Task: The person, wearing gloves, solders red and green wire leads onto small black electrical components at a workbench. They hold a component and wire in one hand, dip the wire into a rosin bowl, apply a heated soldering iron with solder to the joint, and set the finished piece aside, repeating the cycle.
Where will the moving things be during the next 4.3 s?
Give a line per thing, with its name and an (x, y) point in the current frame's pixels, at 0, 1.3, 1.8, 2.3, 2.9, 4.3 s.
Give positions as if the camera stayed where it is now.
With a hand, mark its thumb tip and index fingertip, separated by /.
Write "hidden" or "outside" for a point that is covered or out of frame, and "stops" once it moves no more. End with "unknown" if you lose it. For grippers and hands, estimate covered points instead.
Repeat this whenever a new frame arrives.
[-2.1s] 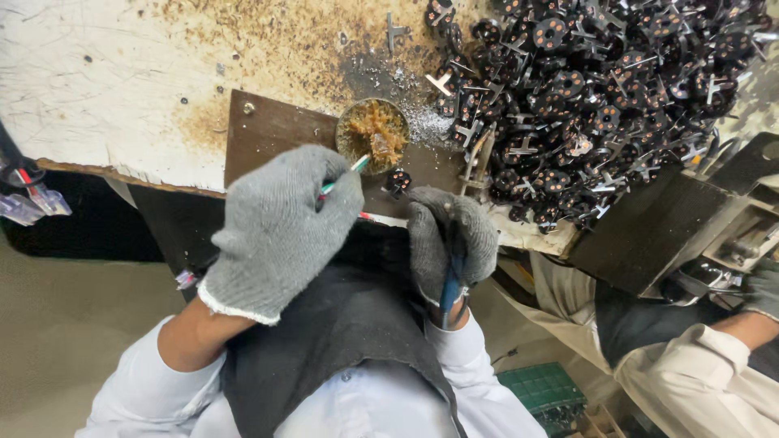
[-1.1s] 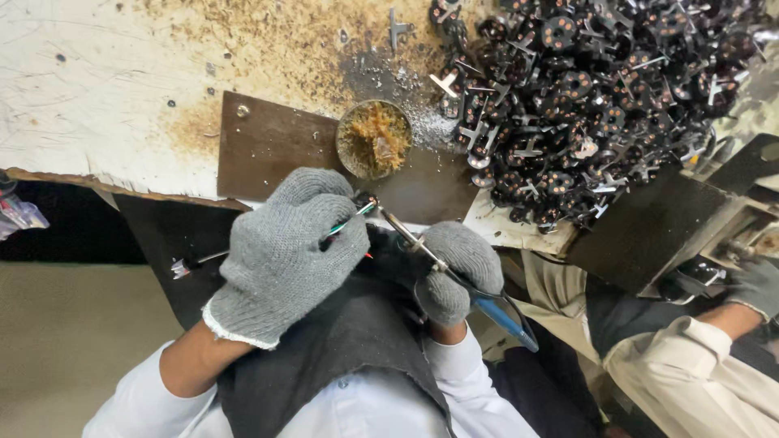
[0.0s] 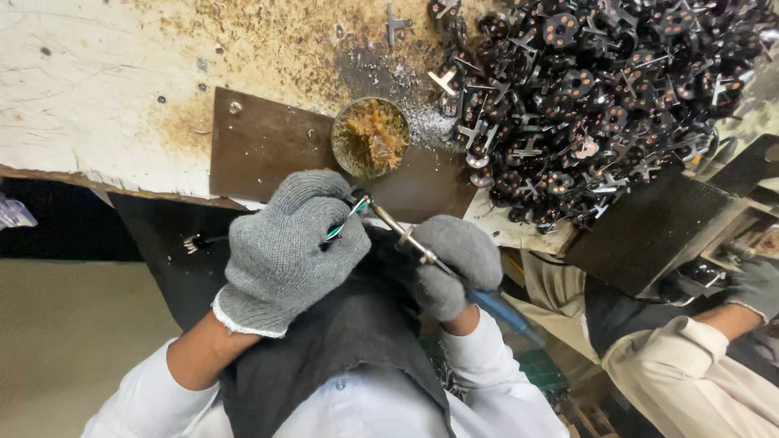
blue-handled soldering iron: (448, 270) (436, 278) (435, 281) (493, 244) (474, 246) (462, 263)
black cable with red, green and white leads: (335, 231) (340, 231) (339, 233) (338, 229) (340, 227) (346, 218)
left hand: (357, 220)/(345, 212) (361, 223)/(347, 212) (361, 221)/(347, 212) (360, 218)/(346, 210) (356, 212)/(344, 208) (356, 248)/(344, 221)
right hand: (421, 265)/(418, 246) (412, 268)/(414, 243) (405, 268)/(411, 245) (446, 238)/(446, 230) (469, 245)/(471, 221) (440, 268)/(441, 232)

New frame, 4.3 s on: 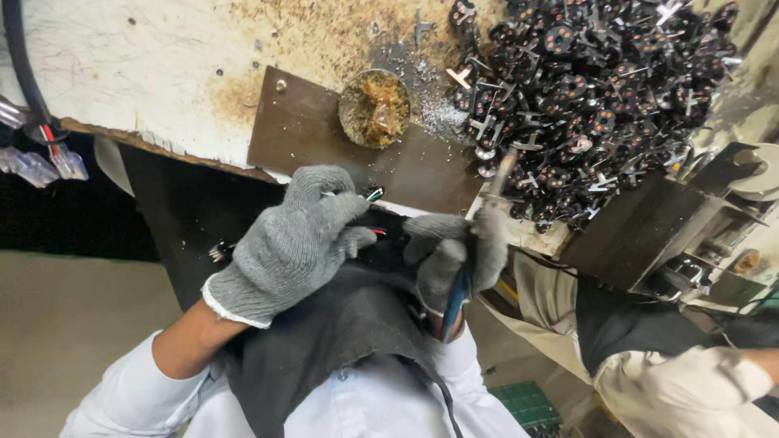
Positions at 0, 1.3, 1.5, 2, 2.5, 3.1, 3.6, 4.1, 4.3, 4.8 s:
blue-handled soldering iron: (470, 249) (439, 244) (458, 239) (446, 241) (390, 234) (412, 223) (408, 224) (460, 256) (443, 264) (454, 259)
black cable with red, green and white leads: (364, 203) (376, 251) (381, 220) (323, 211) (357, 182) (347, 199) (365, 185) stops
small round black component: (374, 192) (380, 210) (381, 213) hidden hidden (367, 178) (372, 181) stops
left hand: (370, 233)/(362, 205) (373, 264)/(370, 242) (374, 227)/(368, 210) (355, 191)/(346, 183) (355, 197)/(356, 192) (364, 199)/(353, 182) (369, 205)/(353, 192) (372, 210)/(354, 194) (375, 215)/(356, 197) (372, 203)/(353, 201)
right hand: (449, 253)/(450, 221) (387, 266)/(416, 224) (408, 222)/(411, 210) (389, 219)/(404, 205) (358, 216)/(375, 204) (385, 191)/(390, 186) (381, 191)/(388, 183) (415, 239)/(416, 224) (418, 254)/(422, 231) (415, 262)/(420, 235)

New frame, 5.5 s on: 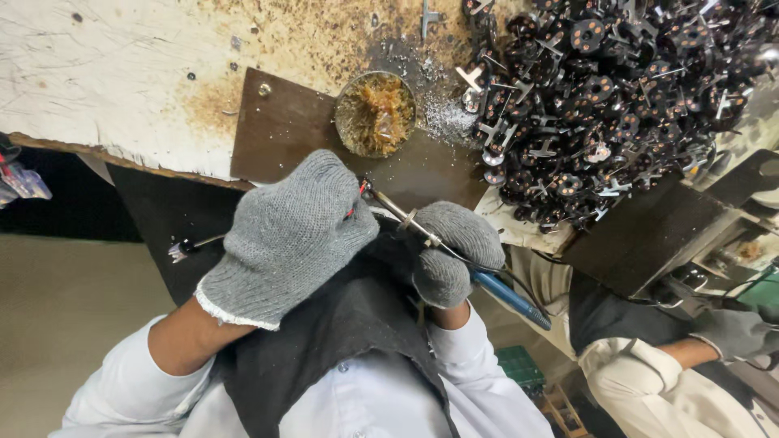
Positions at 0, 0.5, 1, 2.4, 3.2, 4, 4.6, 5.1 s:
blue-handled soldering iron: (455, 254) (437, 268) (430, 272) (438, 254) (605, 330) (498, 222) (467, 219) (444, 218)
black cable with red, green and white leads: (352, 211) (354, 212) (351, 213) (343, 211) (349, 206) (355, 200) (321, 175) (277, 188)
small round black component: (366, 186) (368, 184) (364, 188) (364, 189) (365, 188) (368, 188) (329, 175) (310, 162)
small round black component: hidden hidden hidden (493, 173) (493, 173) (478, 164) (458, 159) (428, 150)
left hand: (364, 209)/(345, 205) (369, 215)/(345, 207) (368, 212)/(346, 205) (366, 204)/(350, 192) (367, 198)/(349, 192) (367, 202)/(349, 198) (329, 187)/(311, 190) (307, 176)/(288, 177)
right hand: (412, 251)/(419, 223) (404, 255)/(411, 229) (397, 262)/(402, 238) (388, 247)/(387, 225) (510, 278)/(497, 247) (482, 168)/(525, 150) (449, 186)/(461, 180) (416, 178)/(424, 163)

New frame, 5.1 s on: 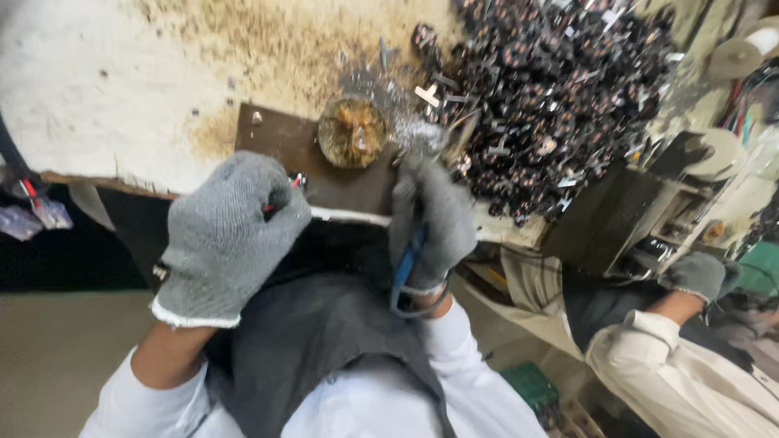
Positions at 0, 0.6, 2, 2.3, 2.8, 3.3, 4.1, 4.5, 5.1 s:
blue-handled soldering iron: (421, 219) (417, 223) (386, 226) (420, 223) (441, 238) (560, 271) (424, 268) (440, 232) (410, 235)
black cable with red, green and white leads: (270, 207) (318, 204) hidden hidden hidden hidden hidden hidden hidden
small round black component: (298, 181) (329, 194) hidden hidden hidden hidden hidden hidden hidden
small round black component: (400, 162) (400, 187) (393, 174) (383, 173) (383, 173) (383, 173) (383, 173) (383, 173) (350, 189)
black cable with red, green and white leads: hidden hidden hidden outside outside (354, 251) (348, 229) (313, 194) (315, 220)
left hand: (297, 194)/(280, 196) (326, 214)/(311, 213) outside (25, 61)/outside (34, 93)/outside (349, 258)/(350, 246) (347, 237)/(345, 229) (336, 175)/(325, 180) (339, 209)/(332, 196)
right hand: (393, 187)/(398, 172) (406, 193)/(412, 186) (377, 195)/(385, 178) (390, 206)/(414, 183) (424, 205)/(428, 185) (448, 244)/(475, 225) (381, 249)/(426, 214) (408, 206)/(439, 198) (385, 214)/(400, 198)

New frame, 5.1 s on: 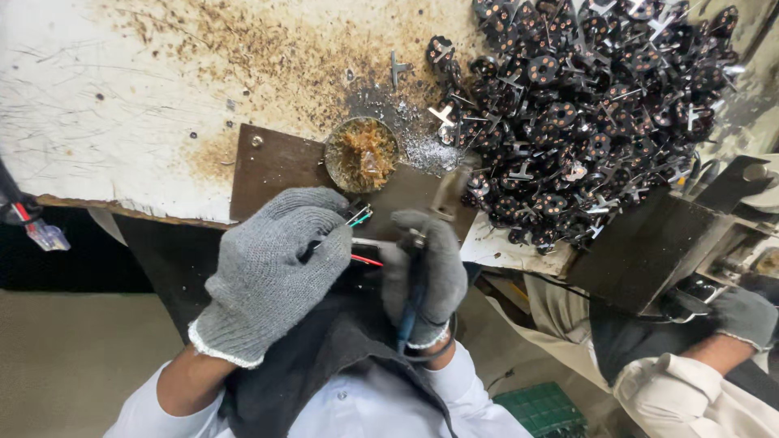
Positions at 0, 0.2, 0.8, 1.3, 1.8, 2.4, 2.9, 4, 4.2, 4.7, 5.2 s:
blue-handled soldering iron: (420, 262) (454, 284) (442, 304) (436, 308) (444, 310) (426, 311) (453, 278) (421, 273) (482, 294) (475, 286) (453, 274)
small round black component: (358, 211) (358, 215) (359, 225) (358, 223) (363, 227) (361, 227) (358, 223) (365, 225) (361, 219) (364, 246) (389, 249)
black cable with red, green and white leads: (319, 243) (323, 251) (329, 260) (331, 262) (337, 265) (336, 263) (331, 258) (338, 252) (339, 249) (360, 269) (377, 275)
left hand: (345, 233)/(337, 219) (348, 239)/(341, 224) (356, 252)/(343, 235) (356, 252)/(339, 242) (360, 257)/(337, 250) (361, 257)/(341, 247) (354, 245)/(335, 242) (352, 242)/(335, 242) (356, 259)/(346, 238) (358, 283)/(357, 264) (374, 299)/(372, 276)
right hand: (395, 238)/(411, 221) (417, 275)/(414, 253) (402, 301)/(403, 281) (412, 291)/(410, 273) (410, 290)/(419, 270) (405, 295)/(409, 268) (423, 268)/(419, 252) (402, 257)/(404, 226) (450, 261)/(420, 247) (429, 268)/(453, 252) (393, 281)/(439, 258)

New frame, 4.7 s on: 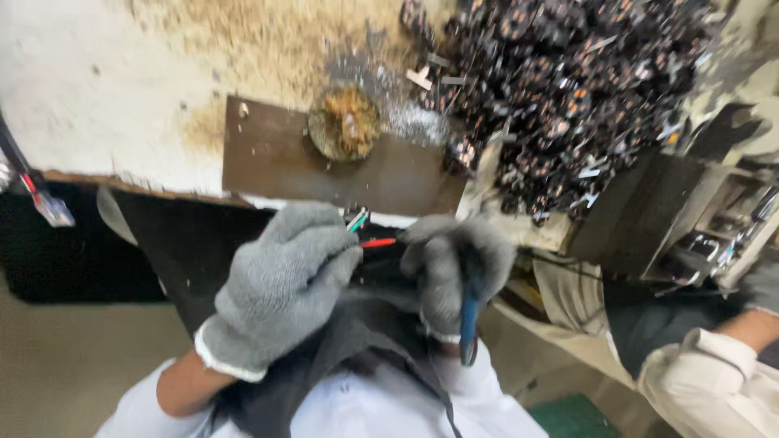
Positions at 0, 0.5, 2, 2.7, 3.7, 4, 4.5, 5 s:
blue-handled soldering iron: (472, 255) (450, 246) (436, 238) (447, 222) (388, 233) (392, 233) (426, 231) (431, 275)
small round black component: (357, 217) (381, 220) (361, 237) (351, 183) (345, 201) stops
black cable with red, green and white leads: (353, 238) (373, 248) (363, 247) (333, 163) (327, 177) (334, 205) (338, 205) (341, 205)
left hand: (352, 252)/(349, 232) (369, 267)/(365, 244) (360, 268)/(356, 251) (333, 181)/(318, 184) (324, 197)/(324, 188) (333, 218)/(323, 205) (344, 220)/(327, 217) (351, 226)/(334, 213)
right hand: (426, 241)/(448, 224) (391, 258)/(434, 229) (380, 247)/(423, 205) (403, 210)/(448, 193) (354, 204)/(371, 199) (360, 203)/(371, 193) (396, 226)/(409, 208) (404, 263)/(404, 246)

